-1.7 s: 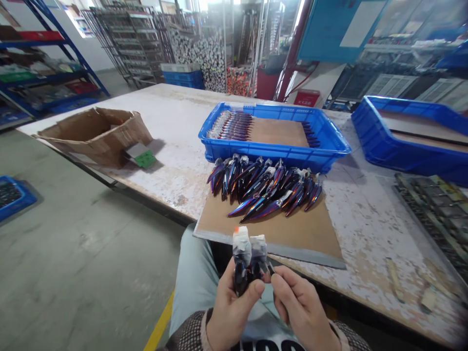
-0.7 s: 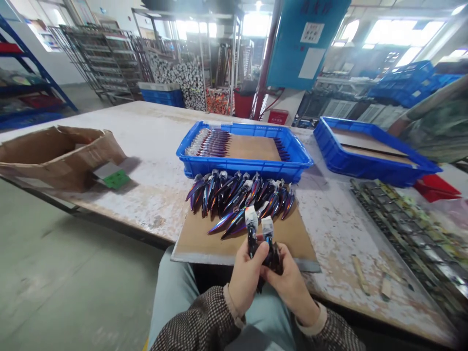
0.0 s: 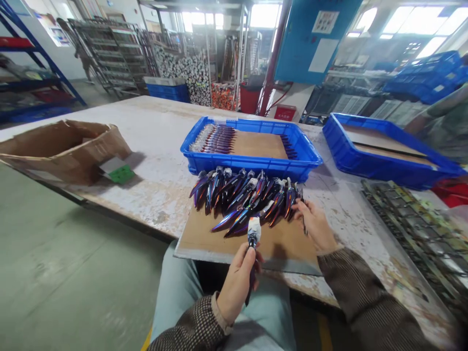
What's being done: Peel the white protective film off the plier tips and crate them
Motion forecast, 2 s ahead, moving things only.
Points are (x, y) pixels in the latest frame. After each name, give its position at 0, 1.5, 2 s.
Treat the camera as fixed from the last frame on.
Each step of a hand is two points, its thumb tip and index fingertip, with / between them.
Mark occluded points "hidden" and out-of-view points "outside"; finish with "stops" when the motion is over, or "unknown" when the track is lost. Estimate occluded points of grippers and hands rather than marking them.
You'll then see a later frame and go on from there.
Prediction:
small dark craft knife: (303, 216) (271, 281) (288, 293)
iridescent lure with orange-marked white tape: (252, 253) (249, 280) (244, 295)
left hand: (256, 248)/(261, 253) (245, 305)/(248, 276) (234, 312)/(249, 288)
right hand: (294, 208)/(290, 210) (273, 282)/(262, 293) (294, 290)/(291, 303)

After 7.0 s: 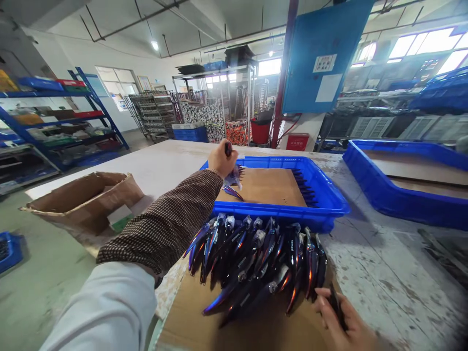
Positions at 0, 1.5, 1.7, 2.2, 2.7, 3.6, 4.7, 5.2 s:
iridescent lure with taped tip: hidden outside outside outside outside outside outside (249, 245)
iridescent lure with taped tip: hidden (332, 332) (325, 323) (307, 314) stops
left hand: (232, 152)/(233, 152) (308, 348)/(312, 342) outside/(316, 348) outside outside outside outside (256, 240)/(258, 232)

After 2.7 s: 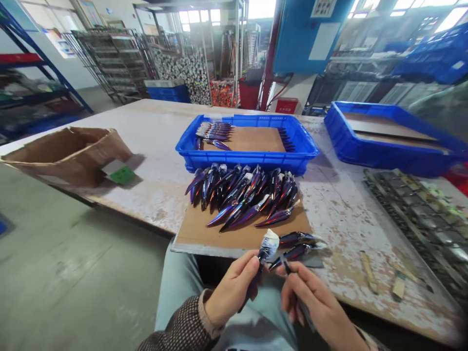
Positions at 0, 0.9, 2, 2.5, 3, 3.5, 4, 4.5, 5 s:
small dark craft knife: (296, 290) (264, 302) (332, 269) (322, 294) (325, 295) (318, 288) (273, 275) (273, 290) (268, 289)
iridescent lure with taped tip: (261, 261) (247, 276) (201, 253) (237, 181) hidden hidden hidden hidden hidden
iridescent lure with taped tip: (278, 216) (278, 216) (278, 216) (278, 216) (282, 213) (274, 221) (256, 248) (252, 256) (249, 271)
left hand: (262, 258)/(269, 264) (246, 288)/(251, 269) (203, 264)/(210, 252) (243, 175)/(245, 171) (284, 224)/(281, 216) (274, 232)/(276, 222) (256, 255)/(263, 248) (252, 266)/(258, 254) (245, 290)/(247, 264)
right hand: (291, 272)/(279, 273) (262, 300)/(256, 319) (320, 265)/(308, 266) (314, 270)/(304, 270) (317, 267)/(306, 267) (310, 266)/(298, 267) (270, 271)/(260, 279) (266, 277)/(258, 291) (267, 289)/(257, 304)

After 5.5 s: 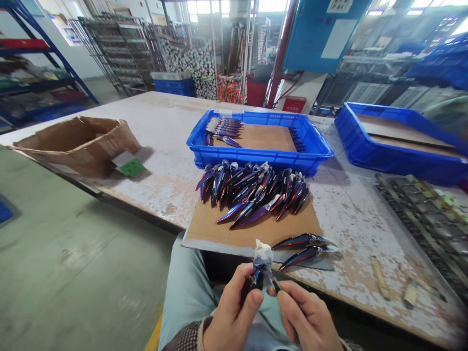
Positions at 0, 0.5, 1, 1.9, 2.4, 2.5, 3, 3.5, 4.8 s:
small dark craft knife: (279, 290) (267, 288) (276, 290) (292, 283) (334, 274) (336, 280) (359, 290) (329, 294) (281, 302)
iridescent lure with taped tip: (258, 274) (247, 268) (256, 277) (251, 291) (237, 191) (245, 178) hidden hidden hidden
iridescent lure with taped tip: (301, 241) (301, 241) (301, 241) (301, 241) (301, 241) (301, 241) (314, 237) (284, 233) (264, 279)
left hand: (255, 293)/(256, 269) (249, 281)/(253, 266) (258, 295)/(261, 273) (251, 313)/(261, 286) (238, 198)/(238, 186) (246, 180)/(246, 172) (309, 237)/(304, 230) (287, 243)/(288, 227) (264, 297)/(266, 270)
right hand: (278, 290)/(267, 302) (268, 291)/(257, 304) (276, 288)/(262, 299) (289, 287)/(281, 291) (326, 257)/(310, 256) (329, 260)/(313, 258) (357, 267)/(341, 264) (323, 270)/(305, 266) (283, 302)/(268, 310)

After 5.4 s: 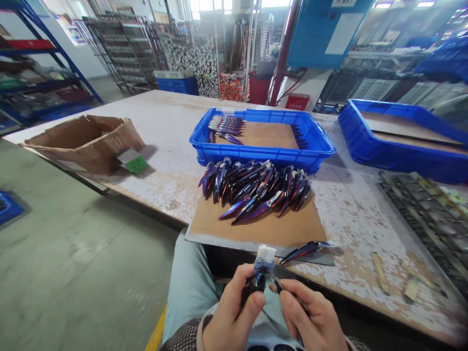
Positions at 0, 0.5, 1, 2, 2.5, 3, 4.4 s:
small dark craft knife: (281, 290) (266, 290) (274, 285) (347, 278) (364, 282) (353, 300) (291, 279)
iridescent lure with taped tip: (260, 276) (246, 264) (252, 268) (227, 175) hidden hidden hidden
iridescent lure with taped tip: (304, 251) (304, 251) (304, 251) (304, 251) (304, 251) (300, 240) (271, 269)
left hand: (256, 298)/(257, 270) (251, 278)/(254, 263) (254, 286)/(257, 267) (229, 183)/(230, 172) (288, 200)/(284, 194) (303, 246)/(301, 236) (269, 283)/(273, 259)
right hand: (280, 290)/(266, 296) (268, 288)/(255, 296) (273, 284)/(259, 290) (338, 258)/(324, 257) (361, 260)/(345, 259) (344, 270)/(326, 272) (292, 280)/(277, 288)

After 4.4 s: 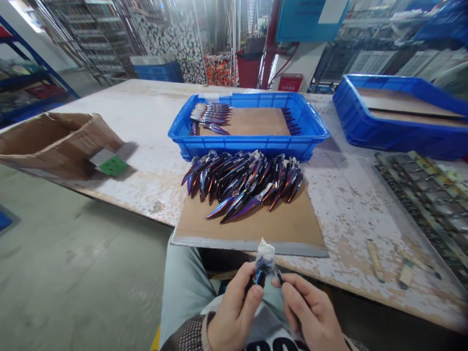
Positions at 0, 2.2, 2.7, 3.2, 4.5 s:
small dark craft knife: (282, 282) hidden hidden hidden (271, 291)
iridescent lure with taped tip: (195, 129) hidden (177, 121) (256, 214) (254, 272)

